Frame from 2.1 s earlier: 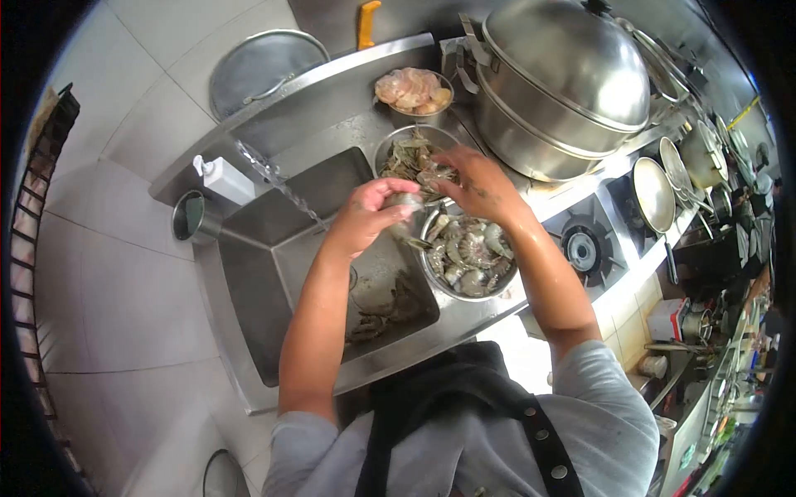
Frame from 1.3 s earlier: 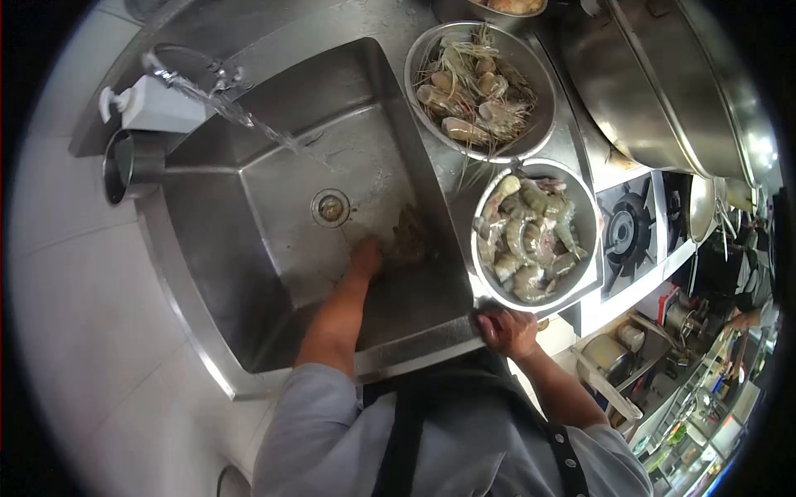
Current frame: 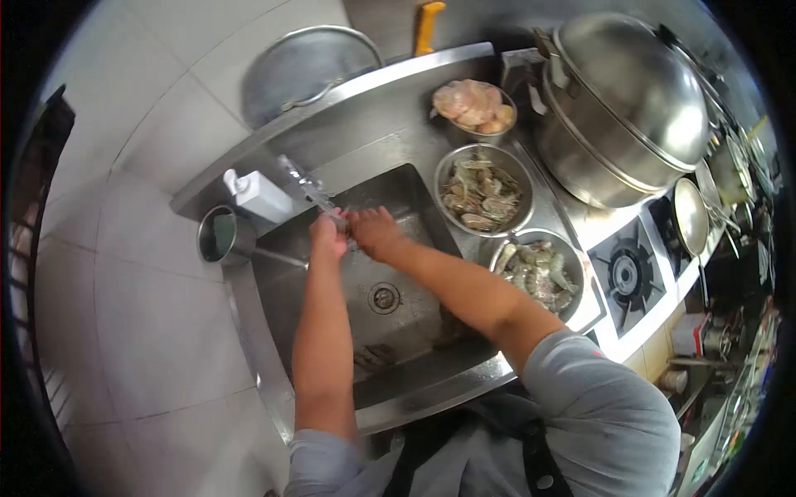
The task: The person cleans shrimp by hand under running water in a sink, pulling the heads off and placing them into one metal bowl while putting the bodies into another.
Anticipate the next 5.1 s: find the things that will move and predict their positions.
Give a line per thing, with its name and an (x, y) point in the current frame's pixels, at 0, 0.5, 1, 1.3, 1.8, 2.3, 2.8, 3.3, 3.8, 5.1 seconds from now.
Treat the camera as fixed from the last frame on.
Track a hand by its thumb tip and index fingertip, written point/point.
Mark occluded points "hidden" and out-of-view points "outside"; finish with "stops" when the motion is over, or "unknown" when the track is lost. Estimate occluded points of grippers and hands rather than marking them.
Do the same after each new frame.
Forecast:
raw grey shrimp: (343, 224) (340, 229) (339, 232) (343, 232) (338, 236) (355, 271) (464, 279) hidden hidden hidden
left hand: (325, 206)/(332, 204) (341, 223)/(339, 207) (334, 218)/(330, 215) (328, 215)/(331, 212) (327, 213)/(327, 199) (349, 268)/(354, 256) (470, 259)/(466, 239) (461, 259)/(448, 245) (437, 318)/(436, 320) (350, 226)/(346, 214)
right hand: (358, 230)/(358, 215) (344, 228)/(341, 215) (345, 224)/(342, 219) (348, 217)/(349, 218) (348, 230)/(347, 218) (420, 268)/(417, 262) (524, 212)/(524, 184) (588, 307)/(592, 302) (502, 352)/(507, 349) (365, 227)/(363, 209)

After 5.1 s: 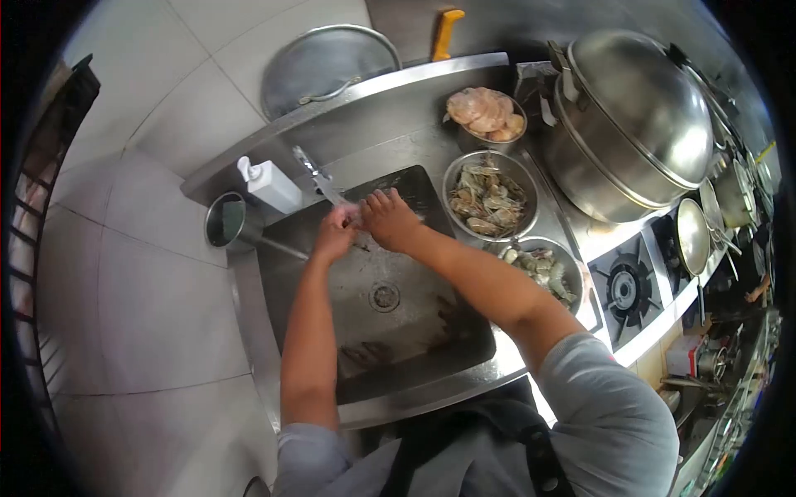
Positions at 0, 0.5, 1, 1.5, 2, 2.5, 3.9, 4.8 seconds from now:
raw grey shrimp: (354, 222) (352, 227) (365, 251) (370, 229) (378, 276) hidden hidden hidden
raw grey shrimp: hidden hidden hidden hidden hidden hidden (342, 216) (349, 234)
left hand: (358, 221)/(355, 209) (352, 214)/(348, 209) (356, 223)/(354, 218) (360, 211)/(361, 202) (336, 260)/(340, 267) (370, 334)/(368, 340) (348, 204)/(344, 194) (341, 201)/(344, 195)
right hand: (373, 222)/(372, 205) (357, 224)/(362, 216) (384, 228)/(392, 230) (425, 194)/(438, 175) (389, 280)/(390, 275) (528, 301)/(534, 277) (359, 213)/(356, 195) (377, 225)/(379, 214)

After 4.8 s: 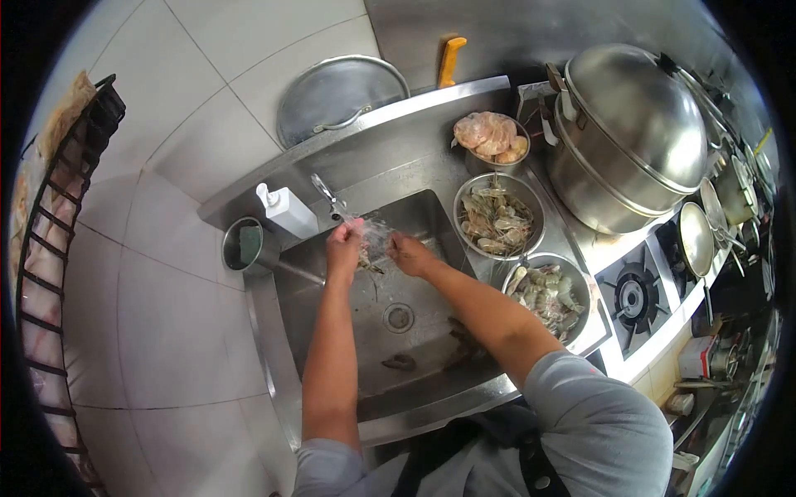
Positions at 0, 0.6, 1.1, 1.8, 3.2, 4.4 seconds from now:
raw grey shrimp: (366, 257) (365, 269) (366, 299) (368, 328) hidden hidden
raw grey shrimp: (399, 363) (399, 363) (399, 363) (399, 363) hidden (362, 244)
left hand: (358, 226)/(361, 220) (364, 251)/(361, 240) (368, 297)/(365, 283) (368, 312)/(366, 301) (408, 362)/(407, 358) (369, 239)/(366, 230)
right hand: (392, 249)/(393, 238) (409, 260)/(407, 249) (386, 249)/(383, 232) (434, 266)/(435, 264) (507, 371)/(513, 367) (372, 246)/(369, 241)

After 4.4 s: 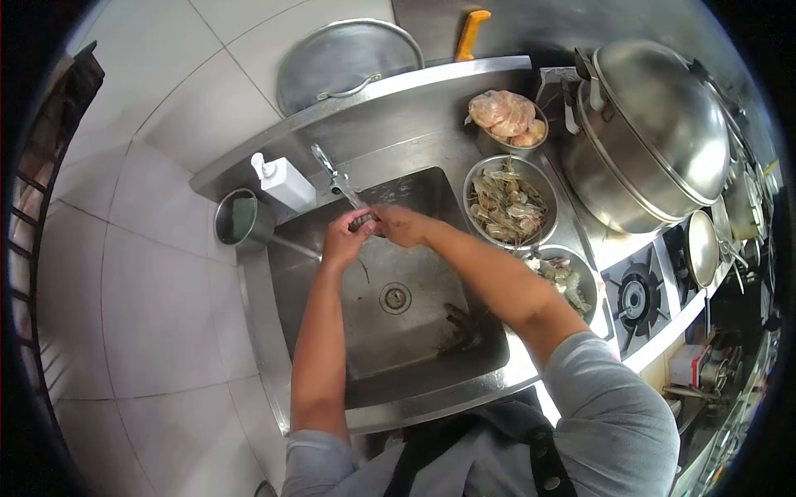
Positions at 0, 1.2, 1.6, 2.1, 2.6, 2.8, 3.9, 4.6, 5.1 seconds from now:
raw grey shrimp: (363, 222) (358, 246) (360, 267) (374, 240) (399, 237) (486, 254) hidden hidden hidden
raw grey shrimp: hidden hidden hidden hidden hidden hidden hidden (411, 277) (365, 224)
left hand: (372, 217)/(368, 208) (345, 231)/(343, 228) (356, 246)/(355, 237) (371, 223)/(376, 213) (392, 221)/(389, 210) (477, 234)/(472, 215) (470, 336)/(468, 336) (405, 263)/(415, 269) (357, 221)/(346, 210)
right hand: (374, 225)/(371, 220) (380, 234)/(376, 228) (375, 231)/(375, 218) (412, 260)/(409, 254) (508, 225)/(500, 211) (538, 198)/(536, 173) (524, 356)/(528, 350) (444, 314)/(448, 301) (379, 227)/(383, 215)

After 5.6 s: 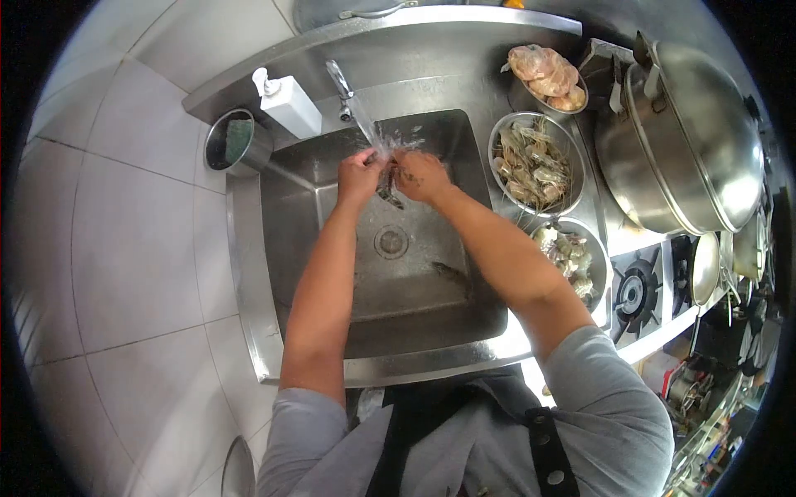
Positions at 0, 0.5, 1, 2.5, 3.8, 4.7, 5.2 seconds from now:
raw grey shrimp: (386, 184) (386, 184) (378, 193) (458, 259) hidden hidden hidden
raw grey shrimp: (451, 273) (451, 273) (451, 273) (451, 273) hidden (377, 166) (375, 156)
left hand: (388, 158)/(379, 150) (383, 159)/(382, 159) (370, 154)/(369, 149) (466, 241)/(472, 223) (448, 277)/(447, 275) (380, 148)/(377, 148) (377, 152)/(371, 139)
right hand: (397, 170)/(399, 162) (397, 178)/(403, 172) (396, 176)/(400, 169) (574, 169)/(579, 146) (576, 324)/(593, 317) (394, 176)/(393, 158) (380, 157)/(383, 151)

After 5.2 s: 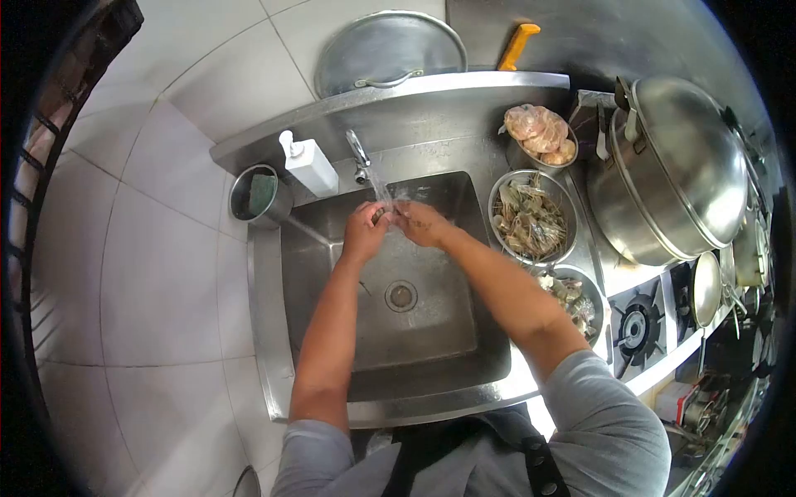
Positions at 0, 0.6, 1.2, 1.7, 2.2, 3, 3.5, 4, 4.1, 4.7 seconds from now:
raw grey shrimp: (387, 215) (385, 234) (392, 227) (452, 245) (577, 313) hidden hidden hidden hidden hidden
left hand: (390, 213)/(385, 201) (378, 218)/(376, 216) (392, 206)/(392, 197) (449, 224)/(445, 209) (573, 281)/(570, 263) (364, 280)/(364, 278) (359, 285)/(357, 287) (393, 296)/(393, 296) (397, 305)/(397, 302) (391, 297)/(391, 294)
right hand: (393, 218)/(395, 212) (385, 224)/(385, 221) (401, 234)/(403, 230) (446, 322)/(442, 315) (474, 351)/(470, 341) (489, 359)/(490, 352) (472, 369)/(475, 367) (473, 370)/(479, 370) stops

